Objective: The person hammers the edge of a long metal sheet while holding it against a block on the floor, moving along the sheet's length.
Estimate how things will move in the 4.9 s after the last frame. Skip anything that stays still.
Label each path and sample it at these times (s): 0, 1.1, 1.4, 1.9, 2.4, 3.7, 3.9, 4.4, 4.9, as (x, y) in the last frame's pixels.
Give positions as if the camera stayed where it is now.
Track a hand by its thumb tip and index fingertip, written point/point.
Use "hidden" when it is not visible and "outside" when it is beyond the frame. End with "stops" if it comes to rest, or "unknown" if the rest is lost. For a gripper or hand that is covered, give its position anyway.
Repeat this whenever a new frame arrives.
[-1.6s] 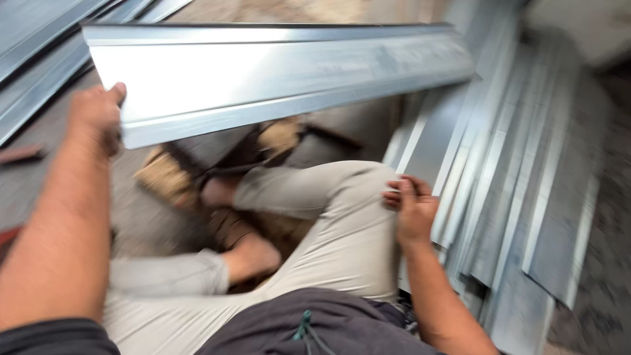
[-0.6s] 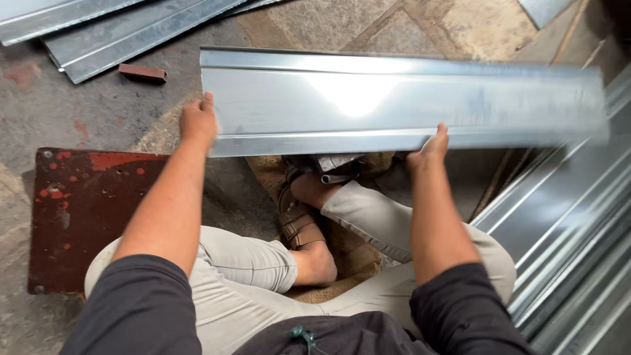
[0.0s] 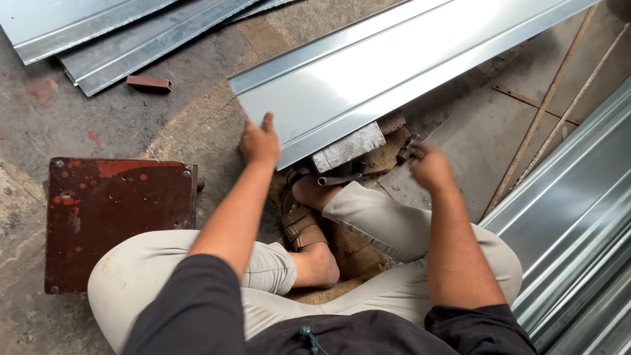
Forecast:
long galvanized metal sheet: (419, 61) (417, 45) (419, 40) (422, 39) (420, 33) (423, 34) (420, 34) stops
ball-peen hammer with metal handle: (345, 177) (356, 180) (381, 186) (443, 149) (381, 144) (415, 158) (436, 211) (535, 212) (544, 167)
left hand: (269, 113)/(256, 126) (294, 107)/(277, 111) (297, 109)/(288, 117) (298, 111)/(293, 120) (298, 110)/(285, 115) (300, 112)/(289, 115) (300, 112)/(286, 115) (296, 109)/(284, 114) (295, 109)/(284, 116)
right hand: (409, 166)/(411, 146) (351, 189)/(354, 187) (383, 198)/(393, 182) (412, 186)/(413, 170) (396, 186)/(402, 164) (402, 205)/(418, 182) (381, 209)/(391, 189) (469, 206)/(492, 186) (478, 193)/(488, 172)

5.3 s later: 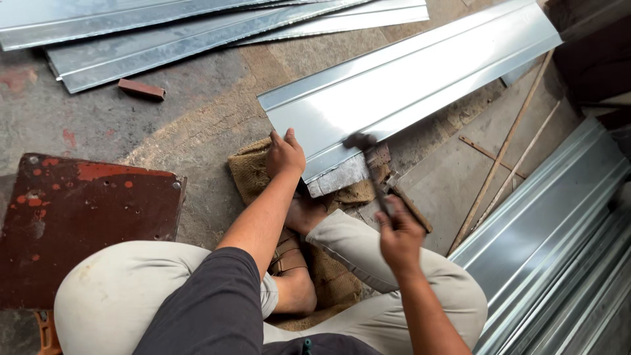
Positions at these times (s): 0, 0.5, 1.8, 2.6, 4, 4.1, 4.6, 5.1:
long galvanized metal sheet: (414, 76) (411, 78) (406, 86) (409, 76) stops
ball-peen hammer with metal handle: (376, 179) (371, 190) (401, 167) (341, 197) (339, 204) (329, 198) (340, 197) (399, 208)
right hand: (383, 214)/(389, 199) (382, 216)/(389, 205) (397, 207)/(405, 192) (353, 210)/(358, 194) (342, 216)/(343, 203) (339, 212)/(341, 198) (352, 211)/(353, 200) (372, 216)/(374, 199)

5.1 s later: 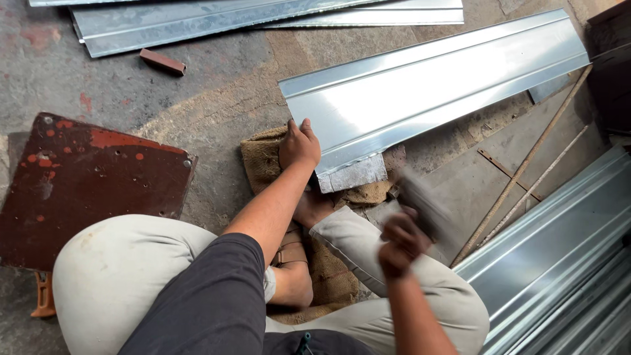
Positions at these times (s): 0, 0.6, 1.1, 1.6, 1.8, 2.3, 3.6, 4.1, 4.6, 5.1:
long galvanized metal sheet: (437, 84) (441, 81) (439, 81) (438, 80) (437, 81) (438, 79) (435, 87) (433, 88) (422, 95) (403, 93)
ball-peen hammer with metal handle: (414, 212) (401, 204) (477, 255) (557, 247) (371, 183) (434, 195) (413, 167) (398, 174) (403, 186) (398, 217)
left hand: (306, 121)/(293, 124) (306, 120)/(293, 124) (305, 119)/(289, 121) (304, 118)/(289, 120) (303, 117)/(289, 120) (303, 118)/(289, 122) (301, 119)/(286, 123) (301, 120)/(283, 122) (314, 120)/(285, 115) (273, 118)/(243, 113)
right hand: (386, 217)/(389, 200) (386, 219)/(387, 205) (446, 248)/(434, 225) (501, 245)/(503, 218) (388, 199)/(392, 185) (414, 207)/(415, 197) (411, 189)/(413, 177) (396, 190)/(399, 180) (404, 196)/(395, 196) (400, 210)/(391, 216)

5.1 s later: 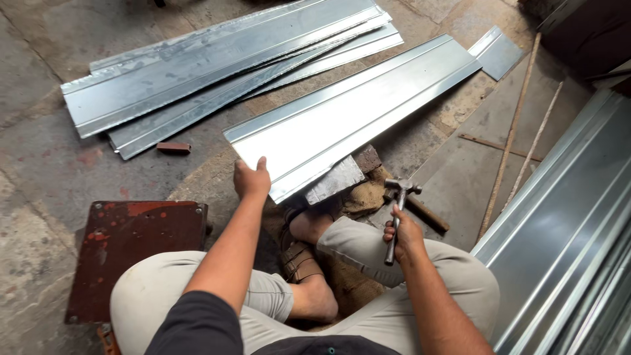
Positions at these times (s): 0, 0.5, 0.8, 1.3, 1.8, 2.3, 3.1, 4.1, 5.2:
ball-peen hammer with metal handle: (398, 212) (394, 210) (402, 201) (395, 195) (510, 163) (382, 140) (472, 207) (469, 133) (424, 137)
left hand: (264, 159)/(242, 163) (246, 159)/(233, 173) (249, 149)/(232, 165) (249, 157)/(234, 171) (254, 158)/(239, 170) (253, 158)/(237, 170) (253, 161)/(238, 172) stops
right hand: (396, 205)/(393, 213) (392, 203)/(389, 210) (393, 204)/(394, 209) (383, 206)/(388, 206) (550, 209)/(529, 184) (366, 170)/(371, 163) (424, 207)/(417, 183) (444, 175)/(429, 155) (424, 164)/(412, 167)

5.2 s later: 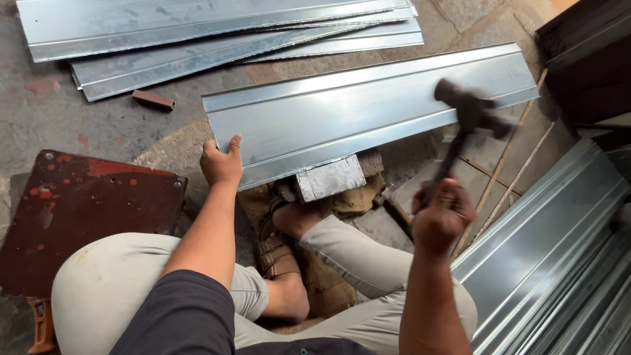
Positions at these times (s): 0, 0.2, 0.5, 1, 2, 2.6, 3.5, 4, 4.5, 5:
ball-peen hammer with metal handle: (454, 153) (550, 222) (394, 152) (376, 168) (438, 198) (448, 206) (393, 153) (373, 167) (357, 174) (347, 181)
right hand: (448, 182)/(431, 181) (494, 222)/(479, 192) (395, 171)/(386, 173) (378, 179)/(372, 180) (405, 215)/(397, 190) (410, 219)/(402, 195) (390, 186)/(382, 182) (371, 188)/(366, 188) (359, 194)/(358, 191) (355, 197)/(356, 194)

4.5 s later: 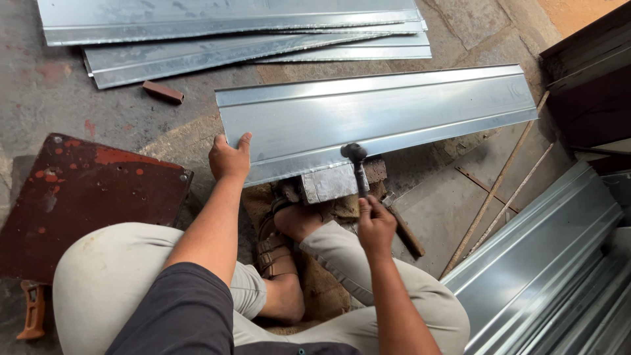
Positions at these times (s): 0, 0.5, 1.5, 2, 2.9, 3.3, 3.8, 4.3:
long galvanized metal sheet: (377, 119) (374, 117) (373, 121) (375, 118) (381, 115) (349, 128) (332, 127) (322, 130)
ball-peen hammer with metal handle: (362, 181) (351, 188) (403, 189) (437, 190) (374, 180) (394, 185) (400, 186) (386, 181)
left hand: (250, 134)/(231, 143) (249, 134)/(231, 143) (247, 137)/(229, 147) (248, 135)/(229, 144) (249, 132)/(227, 138) (211, 125)/(188, 132) (174, 141)/(138, 152) (181, 167)/(135, 164)
right hand: (364, 201)/(362, 198) (358, 203)/(359, 201) (388, 202)/(390, 190) (412, 202)/(411, 187) (376, 195)/(377, 193) (391, 197)/(389, 193) (394, 194)/(388, 195) (376, 202)/(383, 199)

